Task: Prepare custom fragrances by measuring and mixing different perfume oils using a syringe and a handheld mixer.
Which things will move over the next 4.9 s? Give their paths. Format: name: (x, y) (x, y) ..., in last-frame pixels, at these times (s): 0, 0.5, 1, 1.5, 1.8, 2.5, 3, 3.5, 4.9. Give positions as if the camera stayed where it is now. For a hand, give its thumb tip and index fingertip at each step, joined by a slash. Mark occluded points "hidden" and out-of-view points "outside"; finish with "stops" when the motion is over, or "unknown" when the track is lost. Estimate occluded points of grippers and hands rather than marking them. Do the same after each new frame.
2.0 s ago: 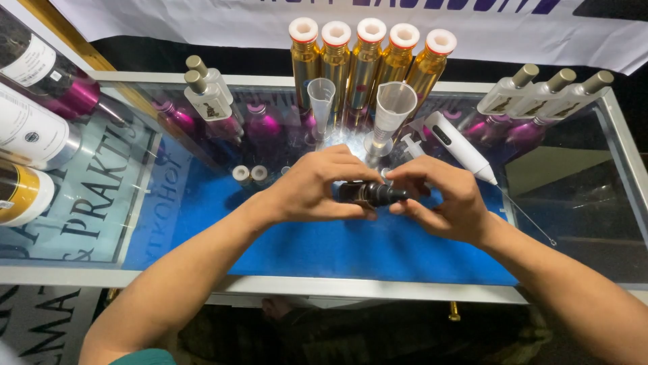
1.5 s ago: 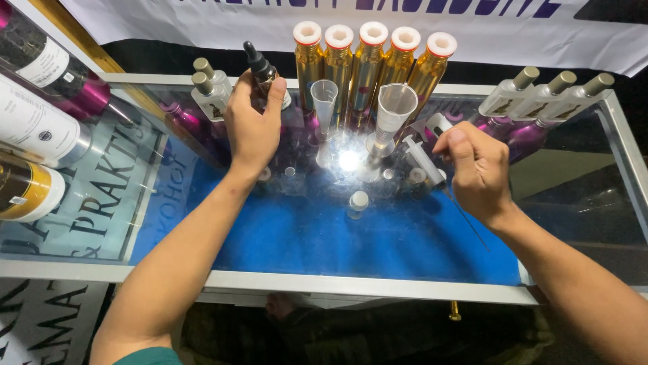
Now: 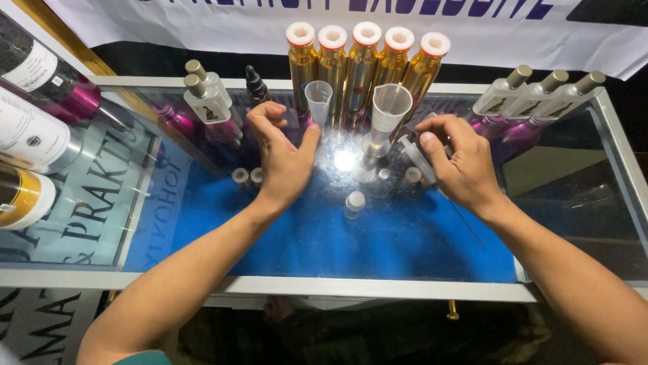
wide clear measuring cup: (386, 121) (386, 121) (376, 132) (369, 154) (369, 156) (353, 167) (363, 172) stops
white handheld mixer: (440, 133) (440, 133) (440, 133) (443, 137) (450, 139) (513, 108) (490, 116) (470, 126) (466, 129)
left hand: (313, 128)/(278, 114) (361, 170)/(357, 127) (367, 166)/(363, 120) (370, 174)/(369, 145) (368, 171)/(375, 132) (347, 171)/(370, 163) (358, 175)/(382, 161) stops
right hand: (424, 133)/(418, 127) (418, 142)/(421, 123) (397, 159)/(389, 123) (451, 136)/(455, 113) (440, 144)/(448, 126) (547, 93)/(507, 85) (528, 102)/(490, 96) (510, 111)/(477, 107) (511, 113)/(480, 103)

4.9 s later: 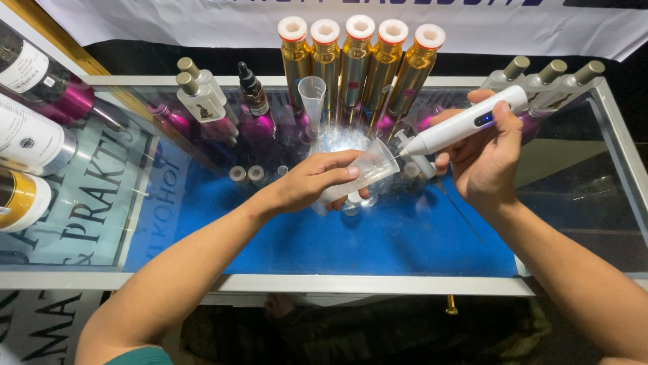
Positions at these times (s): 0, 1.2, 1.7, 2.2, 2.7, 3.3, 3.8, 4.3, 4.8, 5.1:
wide clear measuring cup: (361, 171) (361, 170) (362, 170) (362, 171) (362, 171) (361, 171) (355, 155) stops
white handheld mixer: (464, 123) (482, 118) (481, 118) (479, 118) (478, 119) (488, 110) (528, 93) (474, 135) (453, 124) (455, 129)
left hand: (355, 170)/(381, 160) (356, 174)/(376, 174) (356, 174)/(373, 177) (357, 175)/(373, 178) (357, 176)/(372, 180) (358, 176)/(374, 177) (357, 173)/(367, 141) (355, 176)/(368, 138) (355, 175)/(368, 138) (359, 189)/(372, 145)
right hand: (510, 106)/(478, 96) (520, 102)/(491, 93) (522, 103)/(492, 92) (516, 104)/(488, 97) (518, 104)/(488, 100) (531, 94)/(494, 94) (566, 76)/(528, 73) (482, 88)/(436, 101) (435, 125)/(441, 97) (443, 131)/(450, 108)

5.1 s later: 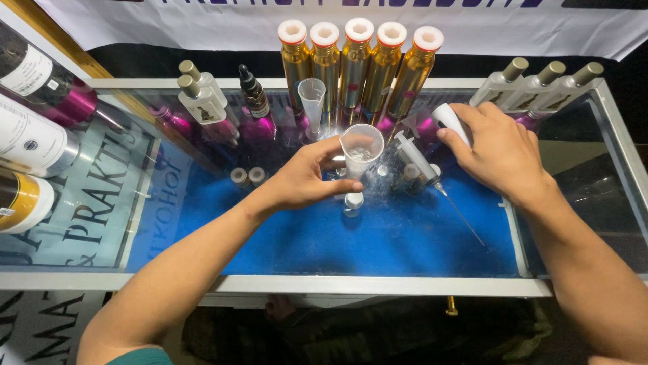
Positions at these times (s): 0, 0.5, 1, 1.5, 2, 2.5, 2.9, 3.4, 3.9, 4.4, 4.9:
wide clear measuring cup: (358, 158) (358, 159) (358, 158) (358, 158) (358, 158) (358, 158) (359, 158) (356, 155) (353, 151) (351, 145) (346, 133)
white handheld mixer: (456, 129) (456, 131) (454, 132) (457, 133) (463, 139) (471, 147) stops
clear syringe with long needle: (416, 158) (416, 158) (416, 158) (416, 158) (411, 153) (471, 111) (473, 117) (467, 119) (481, 138) stops
labelled glass perfume bottle: (493, 91) (493, 91) (493, 91) (493, 91) (493, 91) (493, 91) (493, 91) (493, 91) (493, 91) (489, 98) (479, 95)
left hand: (361, 188)/(373, 144) (359, 189)/(338, 175) (355, 186)/(344, 176) (355, 187)/(345, 176) (354, 183)/(341, 176) (354, 185)/(344, 178) (354, 185)/(346, 177) (353, 180)/(348, 172) (353, 176)/(336, 173) (351, 171)/(334, 168) (348, 159)/(339, 153)
right hand: (443, 131)/(450, 108) (446, 133)/(452, 114) (443, 135)/(450, 115) (442, 133)/(461, 114) (398, 157)/(403, 128) (471, 116)/(473, 94) (474, 124)/(479, 108) (473, 116)/(478, 109) (499, 89)/(529, 53) (490, 100)/(501, 84) (489, 91)/(506, 79)

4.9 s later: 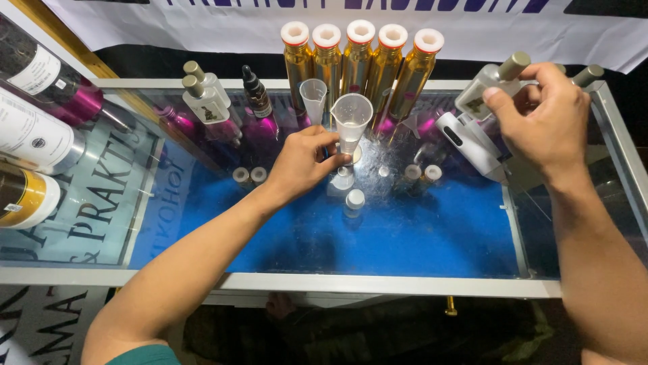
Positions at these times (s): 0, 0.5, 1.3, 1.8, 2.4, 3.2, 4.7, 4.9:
labelled glass perfume bottle: (482, 93) (395, 167) (381, 187) (383, 193) (381, 194) (383, 193) (375, 204) (378, 201)
gold perfume cap: (514, 66) (412, 138) (392, 149) (397, 158) (398, 158) (414, 148) stops
spray pump with dip tube: hidden hidden hidden hidden hidden (398, 162) (384, 171) (385, 170)
left hand: (351, 158)/(342, 152) (347, 154)/(336, 151) (372, 180)/(396, 176) (372, 188)/(395, 175) (371, 186)/(393, 178) (375, 185)/(396, 179) (374, 177)/(389, 184) (367, 167)/(389, 184)
right hand: (492, 92)/(510, 80) (405, 165)/(405, 152) (407, 152)/(390, 153) (402, 158)/(382, 148) (404, 157)/(383, 149) (410, 155)/(411, 137) (379, 169)/(380, 173) (386, 164)/(385, 170)

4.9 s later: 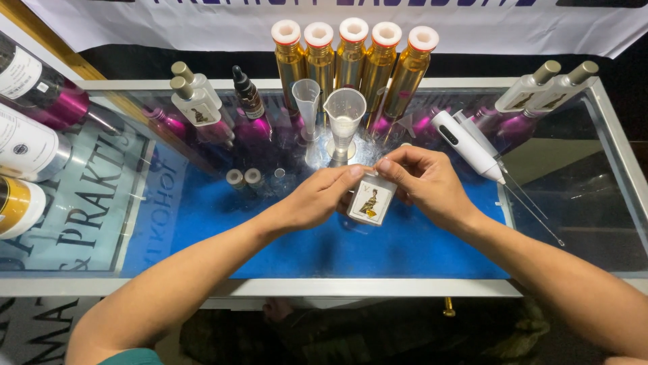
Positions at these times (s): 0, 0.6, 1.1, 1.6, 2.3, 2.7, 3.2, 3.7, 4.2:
spray pump with dip tube: (378, 168) (375, 170) (377, 167) (381, 161) (384, 163) (386, 166) (389, 170) (411, 156) (424, 143)
left hand: (360, 166)/(383, 183) (360, 164)/(379, 191) (358, 166)/(375, 191) (365, 187)/(386, 179) (368, 187)/(386, 192) (373, 191)/(385, 202) (376, 195)/(394, 198) (370, 197)/(390, 191) (368, 198)/(391, 184)
right hand: (379, 163)/(378, 169) (378, 166)/(377, 170) (381, 163)/(377, 168) (381, 162)/(378, 163) (389, 165)/(380, 146) (387, 171)/(381, 147) (394, 166)/(376, 159) (410, 156)/(394, 151) (425, 146)/(408, 135)

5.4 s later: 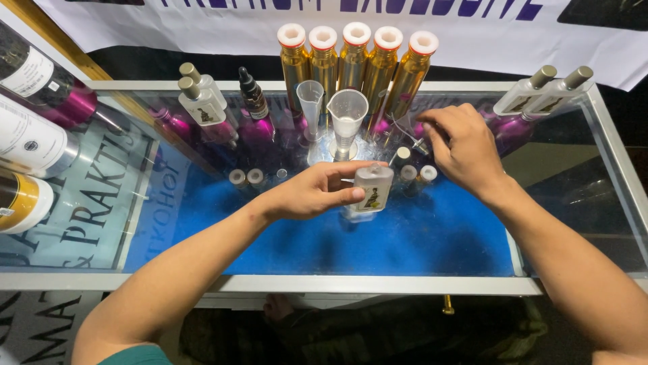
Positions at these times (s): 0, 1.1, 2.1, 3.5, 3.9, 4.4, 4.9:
small clear funnel: (407, 125) (410, 125) (393, 160) (382, 169) stops
narrow clear measuring cup: (311, 108) (311, 108) (311, 108) (311, 108) (312, 109) (282, 103) (281, 104)
left hand: (363, 193)/(387, 166) (366, 193)/(384, 166) (366, 193)/(382, 165) (366, 194)/(373, 172) (324, 157)/(322, 151) (301, 143)/(297, 139) (340, 146)/(340, 101)
right hand: (425, 124)/(421, 119) (417, 122)/(414, 118) (401, 166)/(398, 161) (383, 179)/(375, 164) (379, 178)/(371, 163) stops

